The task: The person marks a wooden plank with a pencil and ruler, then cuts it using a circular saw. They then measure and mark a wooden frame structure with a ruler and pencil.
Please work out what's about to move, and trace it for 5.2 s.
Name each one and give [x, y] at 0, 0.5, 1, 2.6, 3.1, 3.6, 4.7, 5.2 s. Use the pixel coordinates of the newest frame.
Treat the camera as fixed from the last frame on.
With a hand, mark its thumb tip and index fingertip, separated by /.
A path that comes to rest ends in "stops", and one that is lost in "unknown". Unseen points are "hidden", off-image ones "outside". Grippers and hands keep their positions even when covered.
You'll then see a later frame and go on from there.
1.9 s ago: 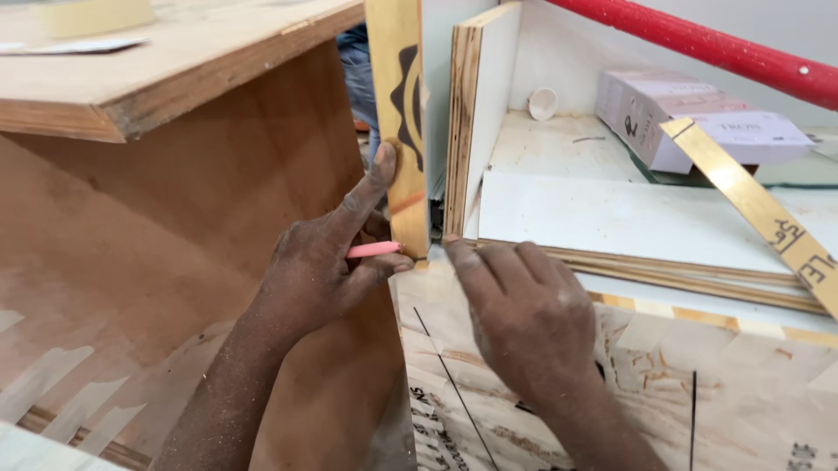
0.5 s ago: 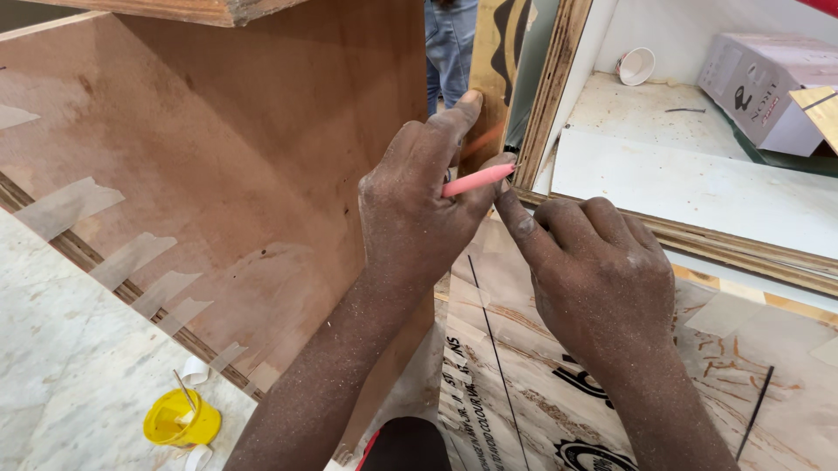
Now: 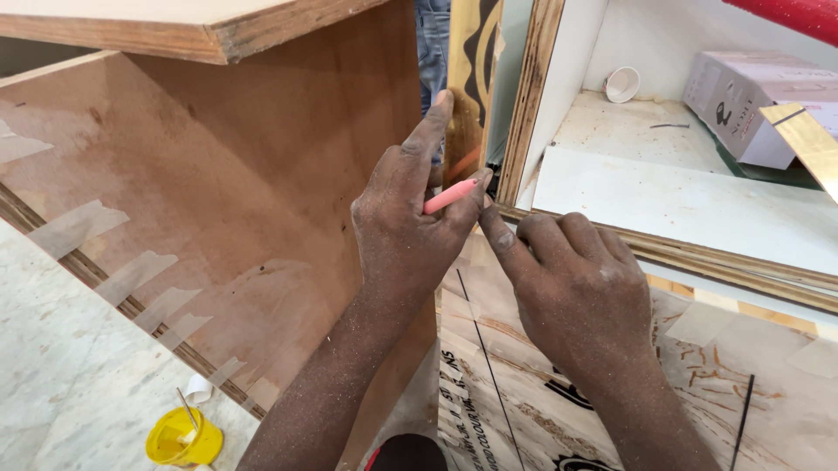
gold laminate strip with black gear logo: [471, 79] [470, 56] [465, 61] [475, 58] stops
left hand: [486, 177]/[439, 100] [482, 187]/[457, 90] [482, 200]/[464, 95] [489, 194]/[464, 91] [493, 195]/[464, 91] [495, 200]/[461, 98] [493, 200]/[464, 93] [486, 201]/[464, 95]
right hand: [525, 248]/[497, 211] [524, 257]/[492, 210] [545, 121]/[537, 74] outside outside unknown

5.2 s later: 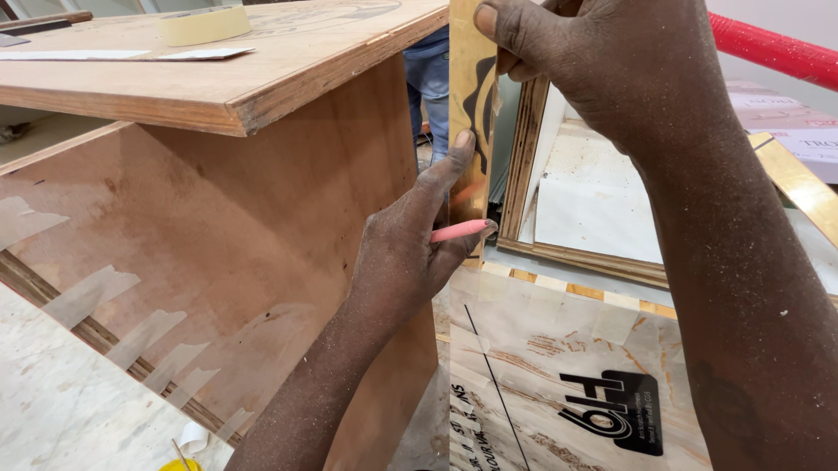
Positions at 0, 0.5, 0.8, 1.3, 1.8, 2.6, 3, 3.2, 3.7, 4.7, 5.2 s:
pink pen: [454, 232] [458, 232] [458, 225] [457, 225] [483, 219] [497, 381] [499, 376] [491, 376] [482, 372] [522, 392] [557, 378]
gold laminate strip with black gear logo: [471, 111] [473, 109] [468, 114] [478, 96] [482, 115] [486, 121] [489, 116] [486, 117] [479, 120] [481, 121] [393, 141]
left hand: [487, 235]/[460, 139] [489, 236]/[463, 137] [487, 234]/[460, 137] [488, 234]/[464, 139] [495, 234]/[462, 136] [505, 242]/[463, 134] [511, 243]/[468, 136] [507, 242]/[462, 134] [504, 243]/[453, 132] [498, 234]/[463, 140] [395, 243]/[345, 159]
right hand: [487, 10]/[517, 23] outside outside [520, 241]/[499, 209] [510, 227]/[505, 197] [475, 310]/[491, 317] [477, 301]/[496, 309] [469, 301]/[490, 309] [460, 297]/[479, 304] [495, 315]/[509, 318] [527, 331]/[551, 318]

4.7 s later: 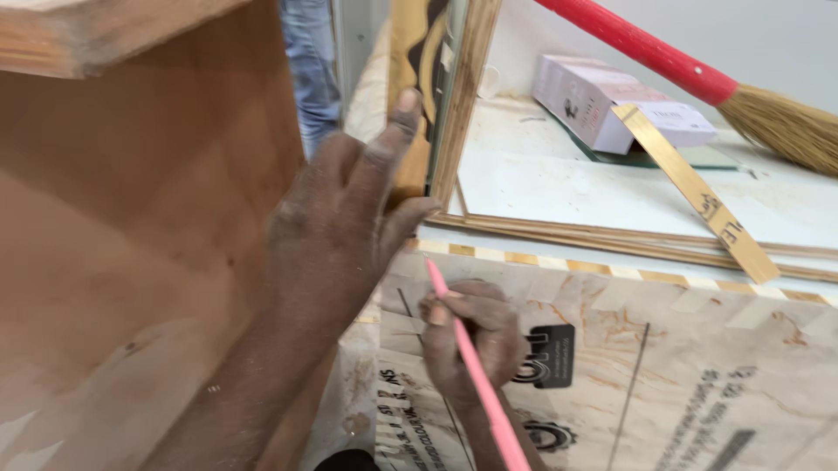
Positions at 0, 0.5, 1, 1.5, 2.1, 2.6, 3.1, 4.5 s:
pink pen: [477, 373] [504, 350] [539, 346] [731, 462] outside outside outside [463, 254]
gold laminate strip with black gear logo: [416, 85] [319, 106] [449, 232] [751, 377] outside outside hidden hidden
gold laminate strip with black lettering: [694, 191] [694, 191] [694, 191] [694, 191] [699, 169] [650, 205] [660, 203] [350, 129]
left hand: [435, 213]/[401, 107] [334, 238]/[247, 130] [388, 294]/[318, 218] [560, 423]/[540, 298] [642, 224]/[706, 195] [651, 247]/[667, 212] [672, 241]/[674, 210] [407, 161]/[369, 148]
right hand: [437, 300]/[453, 300] [470, 310]/[490, 293] [517, 299]/[514, 257] [709, 331]/[742, 309] outside outside outside [384, 190]/[423, 174]

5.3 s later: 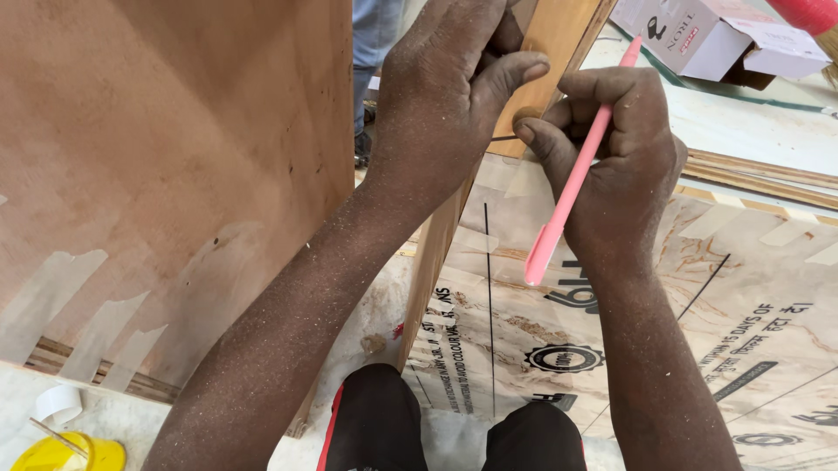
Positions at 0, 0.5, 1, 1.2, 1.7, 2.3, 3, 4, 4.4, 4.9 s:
pink pen: [581, 166] [567, 164] [530, 201] [517, 208] [501, 221] [491, 221] [548, 236] outside [726, 174] [578, 169]
gold laminate strip with black lettering: [550, 46] [562, 16] outside outside outside outside outside [745, 86] outside outside
left hand: [545, 62]/[527, 5] [530, 104]/[520, 7] [507, 128]/[513, 27] [505, 127]/[511, 35] [490, 130]/[492, 50] [519, 112]/outside [525, 102]/outside [533, 108]/[575, 69] [715, 10]/outside [507, 95]/[502, 62]
right hand: [522, 121]/[574, 104] [523, 123]/[573, 95] [519, 142]/[543, 134] [513, 148]/[537, 130] [508, 158]/[527, 136] [506, 163]/[521, 143] [527, 154]/[535, 139] [737, 103]/outside [659, 108]/[685, 82] [527, 110]/[558, 105]

